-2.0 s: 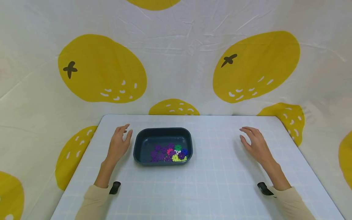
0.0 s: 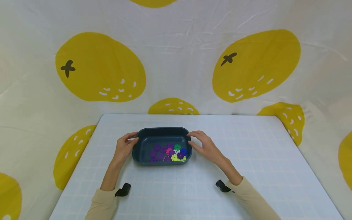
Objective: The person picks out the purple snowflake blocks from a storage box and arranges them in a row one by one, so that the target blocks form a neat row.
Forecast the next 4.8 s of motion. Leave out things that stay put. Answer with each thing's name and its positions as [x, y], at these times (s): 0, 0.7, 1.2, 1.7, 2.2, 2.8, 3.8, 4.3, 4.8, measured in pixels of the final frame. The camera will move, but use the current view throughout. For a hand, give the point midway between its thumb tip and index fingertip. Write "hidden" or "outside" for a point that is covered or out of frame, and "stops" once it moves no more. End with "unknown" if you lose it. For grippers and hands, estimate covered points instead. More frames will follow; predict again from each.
purple snowflake block: [180, 155] [180, 155] [180, 155] [179, 156] [176, 152] [179, 142] [200, 130] [199, 130] [197, 133]
right hand: [187, 141] [176, 150] [176, 155] [176, 158] [174, 154] [180, 142] [201, 129] [200, 129] [197, 131]

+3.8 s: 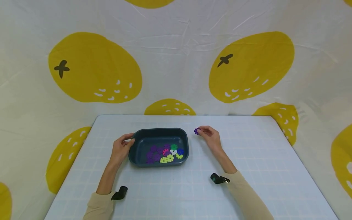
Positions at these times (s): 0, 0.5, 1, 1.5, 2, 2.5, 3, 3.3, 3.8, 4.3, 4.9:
right hand: [198, 130] [197, 129] [194, 132] [194, 133] [194, 131] [185, 129] [173, 134] [167, 139] [162, 146] [163, 149] [164, 145]

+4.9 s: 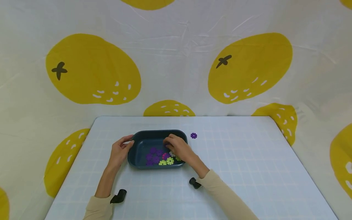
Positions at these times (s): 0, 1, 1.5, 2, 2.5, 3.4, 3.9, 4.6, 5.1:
purple snowflake block: [166, 146] [173, 132] [187, 129] [196, 131] [201, 135] stops
right hand: [164, 146] [174, 131] [188, 127] [198, 129] [201, 132] [202, 133] [194, 131] [171, 141] [164, 149]

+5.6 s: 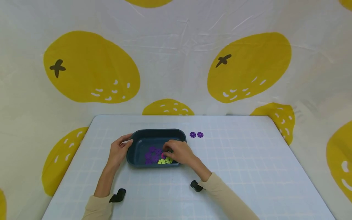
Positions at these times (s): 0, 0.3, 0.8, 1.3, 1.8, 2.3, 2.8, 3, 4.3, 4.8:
purple snowflake block: [164, 155] [164, 155] [164, 153] [165, 146] [168, 141] [180, 133] [192, 130] [194, 130] [207, 134] [208, 135]
right hand: [162, 154] [162, 157] [162, 154] [164, 148] [167, 143] [181, 133] [192, 129] [196, 129] [208, 132] [209, 133]

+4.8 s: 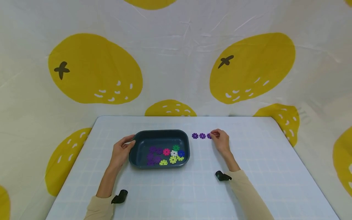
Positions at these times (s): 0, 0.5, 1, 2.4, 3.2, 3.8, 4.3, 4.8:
right hand: [211, 134] [210, 131] [192, 131] [169, 158] [166, 159] [166, 159] [167, 161] [169, 162]

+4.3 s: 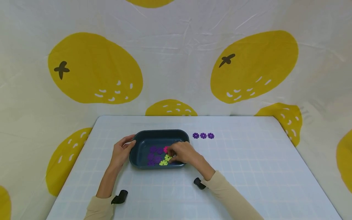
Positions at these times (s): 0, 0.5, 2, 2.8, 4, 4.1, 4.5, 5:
purple snowflake block: [173, 161] [172, 160] [193, 131] [210, 130] [219, 136] stops
right hand: [168, 161] [170, 162] [194, 131] [212, 129] [220, 134] [220, 135] [220, 133] [211, 131]

